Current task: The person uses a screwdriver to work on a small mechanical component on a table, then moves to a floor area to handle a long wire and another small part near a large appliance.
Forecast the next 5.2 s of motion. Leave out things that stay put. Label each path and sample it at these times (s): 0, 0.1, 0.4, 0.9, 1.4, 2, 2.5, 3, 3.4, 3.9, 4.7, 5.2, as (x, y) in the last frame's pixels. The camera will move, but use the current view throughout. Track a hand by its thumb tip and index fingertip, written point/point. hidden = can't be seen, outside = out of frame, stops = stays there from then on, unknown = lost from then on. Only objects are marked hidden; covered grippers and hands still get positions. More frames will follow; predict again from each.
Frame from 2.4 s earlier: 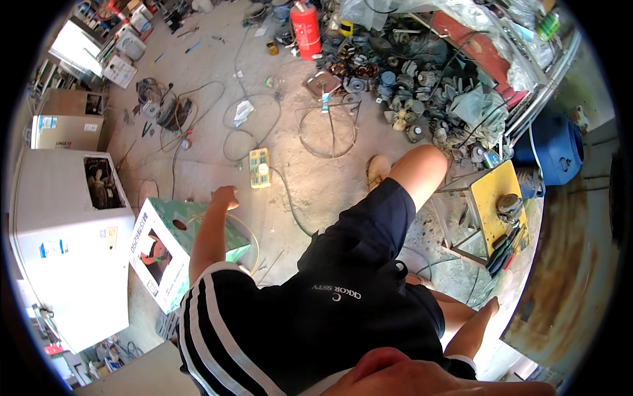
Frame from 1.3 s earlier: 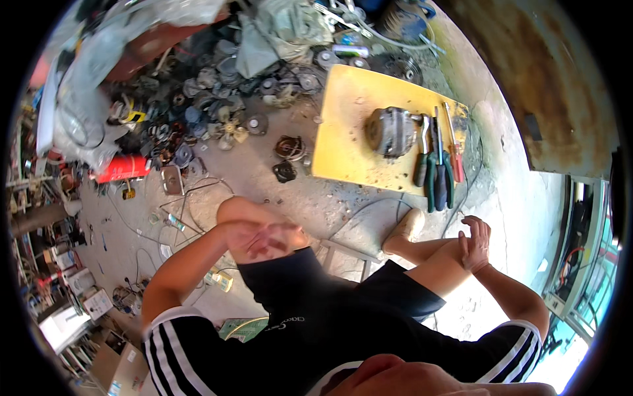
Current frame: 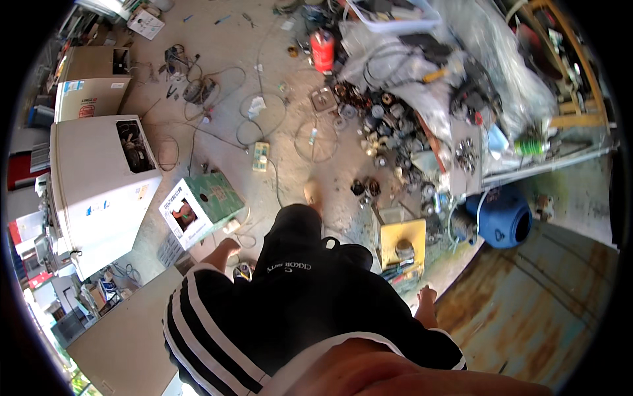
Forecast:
left hand: (239, 251)/(234, 251) (241, 237)/(241, 234) (240, 220)/(240, 214) (215, 185)/(215, 184) (166, 47)/(176, 44) (161, 1)/(164, 3) outside outside outside outside stops
right hand: (415, 286)/(417, 289) (423, 267)/(433, 267) (390, 157)/(394, 157) (366, 123)/(374, 129) (166, 26)/(162, 18) (343, 6)/(347, 9) (298, 8)/(295, 10) (233, 21)/(234, 25) outside outside stops

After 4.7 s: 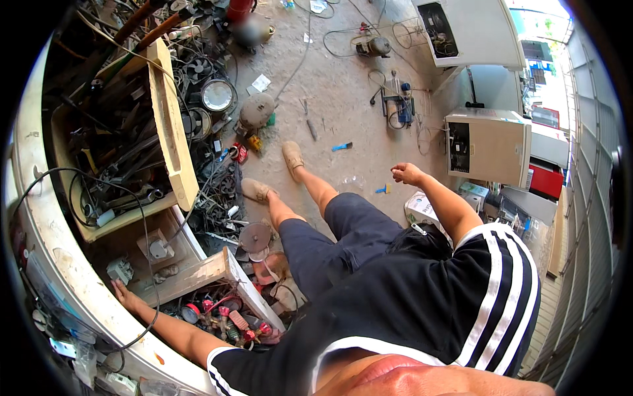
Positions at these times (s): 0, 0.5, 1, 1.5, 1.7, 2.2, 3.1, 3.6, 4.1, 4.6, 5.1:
left hand: (115, 280)/(111, 280) (112, 280)/(108, 279) (174, 280)/(163, 284) (197, 296)/(191, 297) (225, 254)/(211, 254) (285, 115)/(273, 123) outside outside unknown
right hand: (392, 172)/(391, 171) (393, 170)/(392, 169) (396, 167)/(394, 167) (415, 152)/(411, 153) (414, 133)/(411, 135) (414, 107)/(414, 105) outside outside outside outside outside

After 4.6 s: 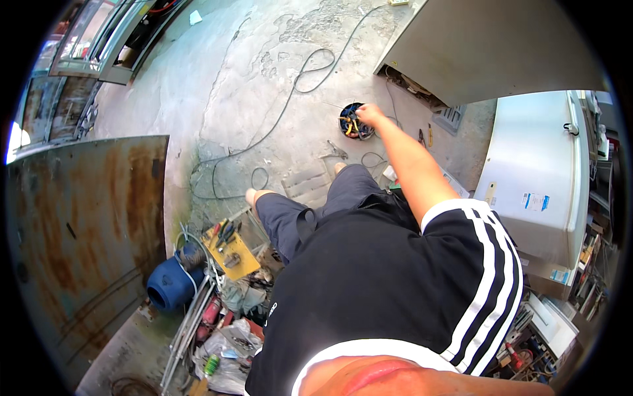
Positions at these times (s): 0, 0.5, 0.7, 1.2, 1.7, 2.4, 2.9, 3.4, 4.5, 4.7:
cream power strip with blue sockets and long cord: hidden hidden hidden hidden hidden (330, 52) (319, 65) (326, 62) (312, 85) (312, 85)
left hand: (267, 266)/(264, 267) (212, 182)/(208, 182) (230, 157)/(229, 154) (274, 135)/(273, 129) (266, 134)/(265, 125) (237, 112)/(242, 110) (186, 148)/(194, 142) (156, 139)/(159, 136) (192, 114)/(188, 114) (242, 95)/(239, 89)
right hand: (356, 113)/(358, 112) (324, 126)/(329, 126) (297, 123)/(301, 121) (304, 115)/(307, 113) (304, 97)/(308, 94) (245, 112)/(242, 107) (261, 97)/(264, 93) (281, 114)/(280, 110) (353, 150)/(358, 152) (336, 148)/(339, 148)

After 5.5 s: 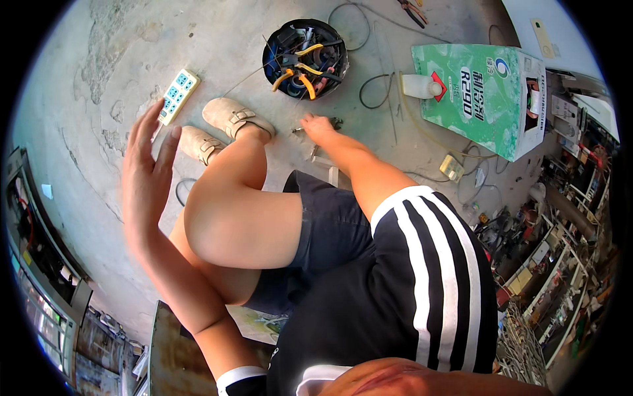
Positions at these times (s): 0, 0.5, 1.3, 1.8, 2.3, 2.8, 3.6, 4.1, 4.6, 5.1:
cream power strip with blue sockets and long cord: (177, 96) (177, 96) (180, 91) (252, 76) stops
round black tub of hand tools: (305, 58) (305, 58) (305, 58) (305, 58) (303, 55) (219, 11) outside stops
metal locking pliers: (318, 126) (326, 133) (330, 63) outside stops
grey appliance power cord with plug: (349, 27) (349, 27) (349, 27) (349, 27) (349, 27) (349, 27) (349, 27) (349, 27) (346, 34) outside
left hand: (176, 127)/(163, 101) (177, 126)/(162, 104) (186, 115)/(170, 102) (198, 88)/(182, 70) (238, 128)/(224, 99) (235, 130)/(218, 98) (207, 138)/(184, 111) (212, 134)/(192, 106) (231, 132)/(208, 103) (222, 104)/(200, 84)
right hand: (310, 129)/(306, 123) (309, 134)/(307, 131) (338, 62)/(343, 65) (339, 88)/(340, 90) (338, 86)/(340, 78) (246, 37)/(243, 31) (215, 76)/(201, 66) (337, 58)/(349, 48) (335, 57)/(340, 55) outside/(356, 0)

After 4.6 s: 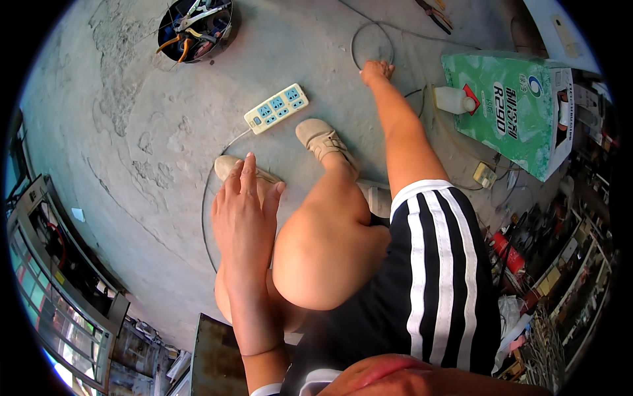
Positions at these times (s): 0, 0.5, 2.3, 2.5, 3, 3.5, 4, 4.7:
green and white R290 refrigerant box: (510, 109) (510, 109) (534, 115) (538, 119) (537, 134) (531, 109) stops
grey appliance power cord with plug: (373, 48) (380, 10) (502, 44) (521, 22) outside (333, 1) (470, 168) (596, 220)
left hand: (277, 186)/(248, 157) (265, 161)/(237, 136) (461, 57)/(441, 39) (498, 40)/(472, 21) unknown
right hand: (364, 71)/(369, 68) (379, 12)/(381, 14) (526, 134)/(548, 123) (525, 141)/(548, 130) (527, 161)/(551, 153) (531, 124)/(550, 115) (395, 36)/(360, 55) (573, 221)/(577, 187)

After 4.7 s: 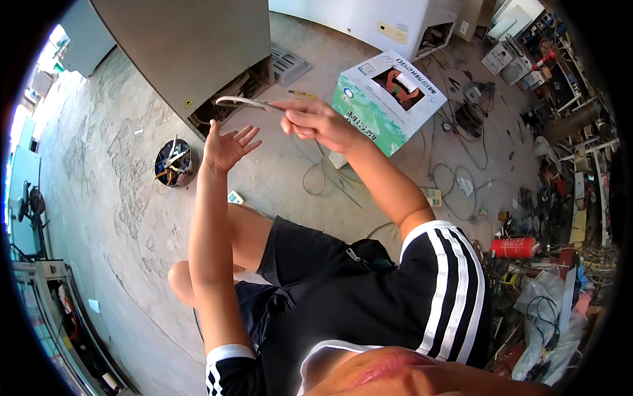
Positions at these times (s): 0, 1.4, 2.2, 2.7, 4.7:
grey appliance power cord with plug: (252, 103) (271, 134) (300, 143) (302, 136) (256, 182)
left hand: (213, 119)/(240, 130) (283, 143)/(281, 140) (285, 140)/(284, 138) (289, 149)/(288, 141) (211, 165)/(211, 163)
right hand: (291, 116)/(271, 108) (360, 179)/(360, 177) (307, 145)/(304, 136) (305, 138)/(304, 131) (255, 179)/(257, 180)

